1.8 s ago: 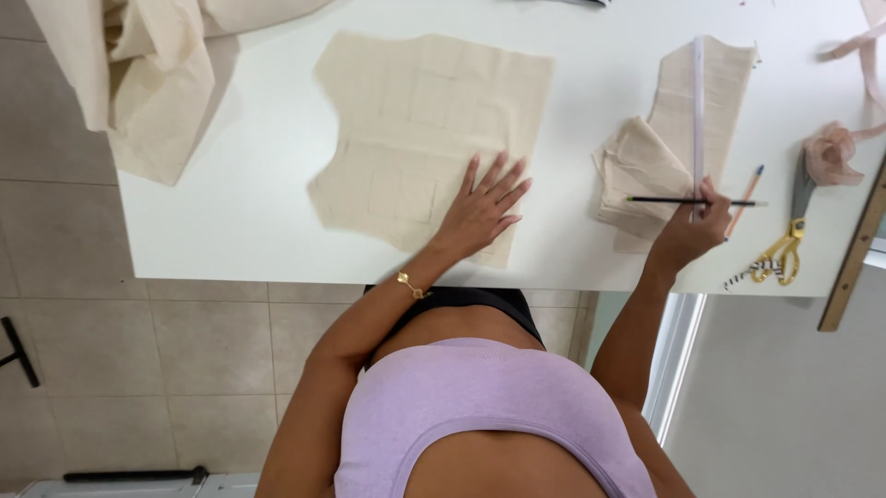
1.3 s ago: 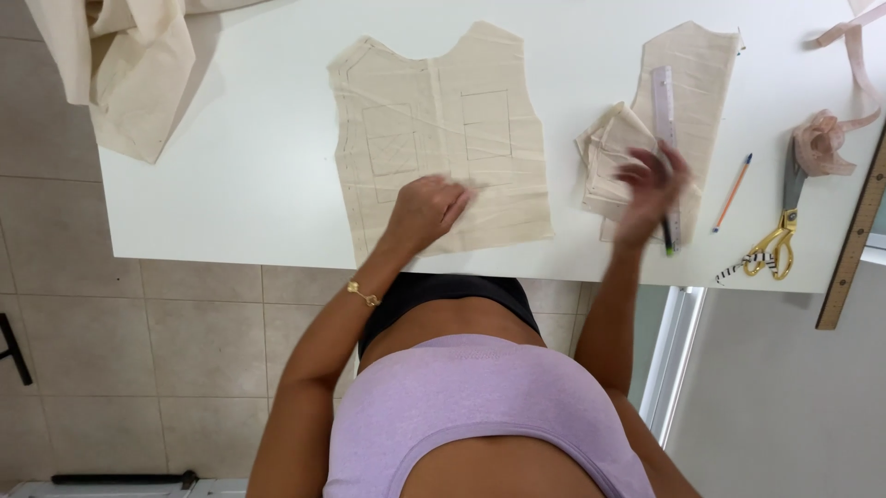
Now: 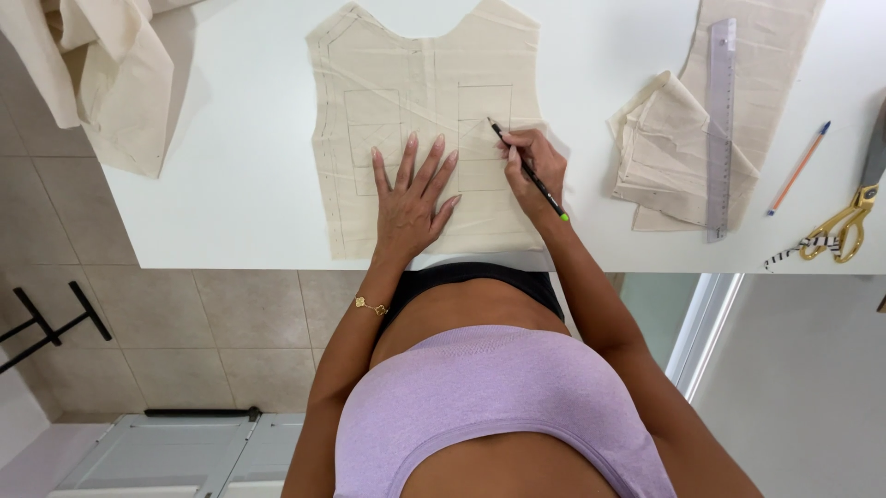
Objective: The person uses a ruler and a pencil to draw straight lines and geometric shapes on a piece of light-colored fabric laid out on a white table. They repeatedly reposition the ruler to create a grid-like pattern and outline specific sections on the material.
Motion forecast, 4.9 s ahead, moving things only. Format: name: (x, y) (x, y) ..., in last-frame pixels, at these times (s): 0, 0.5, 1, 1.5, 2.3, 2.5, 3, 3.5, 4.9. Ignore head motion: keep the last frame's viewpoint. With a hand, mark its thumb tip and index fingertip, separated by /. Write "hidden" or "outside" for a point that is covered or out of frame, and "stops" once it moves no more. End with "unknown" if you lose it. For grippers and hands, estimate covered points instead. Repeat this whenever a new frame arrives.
black pencil with green end: (529, 169) (541, 171) (547, 182) (549, 199) (549, 221) (551, 219) (615, 255) (627, 288) (567, 271)
left hand: (462, 195)/(461, 154) (463, 195)/(460, 155) (462, 195)/(463, 158) (463, 195)/(464, 157) (463, 195)/(464, 156) (463, 196)/(464, 156) (430, 254)/(431, 253) (268, 233)/(264, 246) (258, 221)/(262, 200)
right hand: (514, 148)/(505, 139) (526, 151)/(517, 143) (532, 160)/(521, 154) (529, 178)/(523, 169) (528, 199)/(520, 192) (532, 198)/(522, 193) (608, 209)/(611, 205) (614, 238)/(595, 230) (608, 232)/(592, 229)

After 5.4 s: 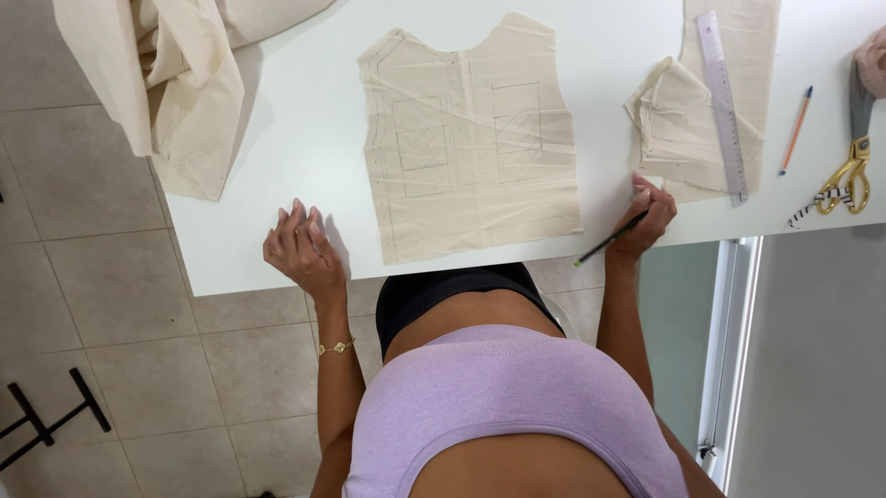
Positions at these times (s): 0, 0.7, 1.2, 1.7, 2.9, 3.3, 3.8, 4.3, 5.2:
black pencil with green end: (615, 235) (615, 233) (629, 238) (552, 88) (539, 105) (551, 106) (567, 99) (563, 100) (565, 117)
left hand: (313, 224)/(315, 210) (315, 223)/(309, 204) (374, 189)/(339, 163) (475, 88)/(490, 55) (475, 92)/(494, 55) (472, 93)/(495, 56) (477, 92)/(495, 56) (493, 93)/(502, 59) (494, 95)/(503, 58)
right hand: (648, 190)/(635, 191) (653, 189)/(638, 189) (640, 180)/(634, 155) (515, 78)/(507, 81) (509, 89)/(503, 88) (522, 98)/(518, 95) (535, 78)/(534, 78) (538, 82)/(531, 80) (536, 100)/(530, 103)

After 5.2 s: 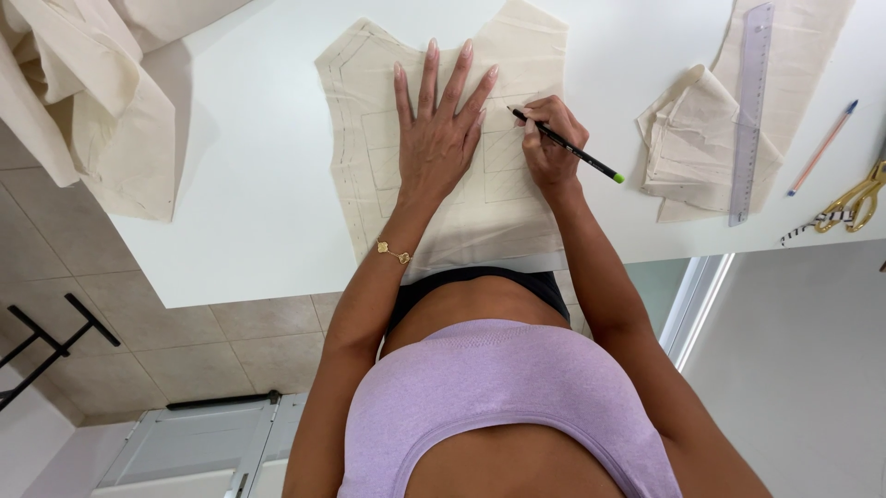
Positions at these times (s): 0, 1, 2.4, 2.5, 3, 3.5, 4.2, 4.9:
black pencil with green end: (565, 144) (590, 125) (524, 175) (525, 177) (521, 175) (547, 173) (525, 188) (567, 185)
left hand: (483, 107)/(496, 66) (483, 104)/(496, 65) (489, 153)/(503, 113) (489, 154)/(503, 113) (489, 154)/(505, 113) (489, 155)/(504, 115) (492, 158)/(508, 122) (501, 159)/(517, 125)
right hand: (533, 118)/(526, 121) (562, 104)/(552, 102) (514, 144)/(511, 142) (518, 146)/(515, 145) (512, 144)/(510, 141) (543, 142)/(543, 142) (513, 156)/(511, 155) (562, 153)/(561, 154)

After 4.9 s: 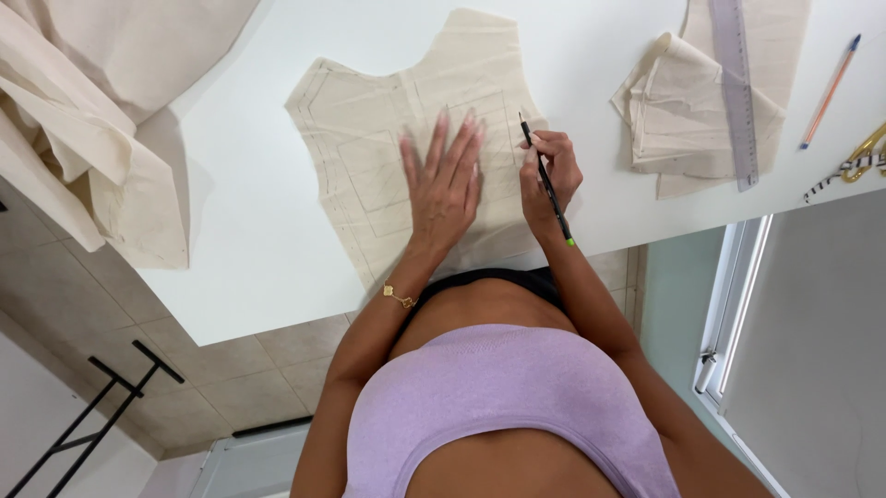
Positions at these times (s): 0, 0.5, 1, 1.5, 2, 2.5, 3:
black pencil with green end: (545, 178) (533, 170) (599, 187) (665, 235) (662, 227) (512, 141) (498, 121)
left hand: (474, 165)/(482, 129) (485, 128)/(510, 92) (444, 128)/(439, 77) (237, 278)/(203, 262) (250, 259)/(221, 239) (451, 154)/(424, 114) (454, 145)/(423, 101)
right hand: (535, 148)/(534, 150) (526, 142)/(523, 143) (587, 155)/(587, 148) (661, 179)/(624, 194) (652, 174)/(632, 187) (466, 132)/(464, 127) (458, 113)/(457, 114)

